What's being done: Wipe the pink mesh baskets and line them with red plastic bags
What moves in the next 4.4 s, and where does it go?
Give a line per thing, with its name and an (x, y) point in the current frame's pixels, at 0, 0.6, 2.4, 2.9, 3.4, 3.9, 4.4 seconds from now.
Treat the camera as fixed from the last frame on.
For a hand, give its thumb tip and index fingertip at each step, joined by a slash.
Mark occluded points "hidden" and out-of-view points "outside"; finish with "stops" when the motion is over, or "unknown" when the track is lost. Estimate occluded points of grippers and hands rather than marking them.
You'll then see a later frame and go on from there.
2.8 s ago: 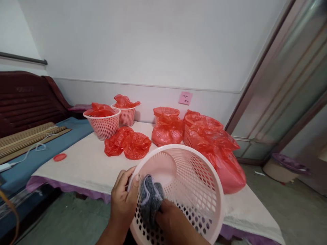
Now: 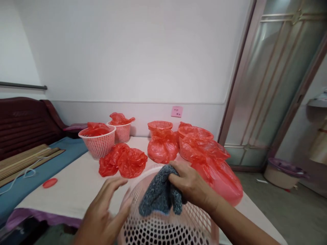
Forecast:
pink mesh basket: hidden (152, 206) (168, 215) (169, 213) (172, 218) (174, 215) (172, 220)
blue-gray cleaning cloth: hidden (154, 188) (153, 214) (153, 208) (153, 204) (161, 201) (148, 232)
left hand: (129, 198)/(127, 183) (135, 165)/(131, 172) (122, 216)/(127, 208) (128, 223)/(133, 212) (132, 227)/(136, 215) (136, 222)/(139, 216) (131, 214)/(133, 207)

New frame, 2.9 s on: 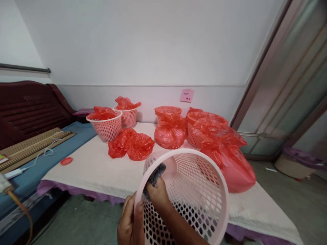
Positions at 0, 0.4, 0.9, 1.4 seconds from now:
pink mesh basket: (180, 196) (183, 200) (186, 198) (183, 202)
blue-gray cleaning cloth: (161, 188) (160, 185) (169, 182) (157, 209)
left hand: (139, 202)/(143, 192) (143, 206)/(146, 195) (146, 202)/(149, 196) (141, 194)/(143, 188)

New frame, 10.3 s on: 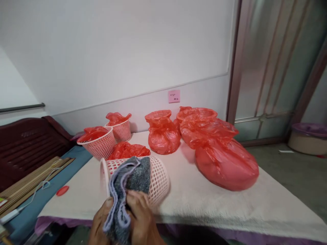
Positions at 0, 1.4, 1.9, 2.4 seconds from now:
pink mesh basket: (135, 184) (128, 190) (129, 193) (129, 196)
blue-gray cleaning cloth: (126, 194) (139, 199) (142, 189) (145, 183)
left hand: (111, 208)/(108, 202) (116, 183)/(127, 175) unknown
right hand: (127, 215)/(120, 200) (129, 227)/(128, 198) (136, 216)/(130, 196) (136, 208)/(135, 192)

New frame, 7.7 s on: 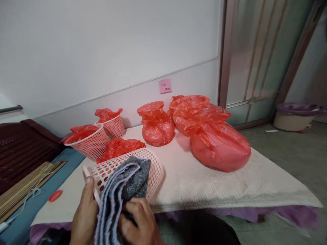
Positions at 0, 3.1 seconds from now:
left hand: (101, 175)/(105, 166) (102, 174)/(110, 171)
right hand: (119, 221)/(117, 209) (114, 232)/(118, 211)

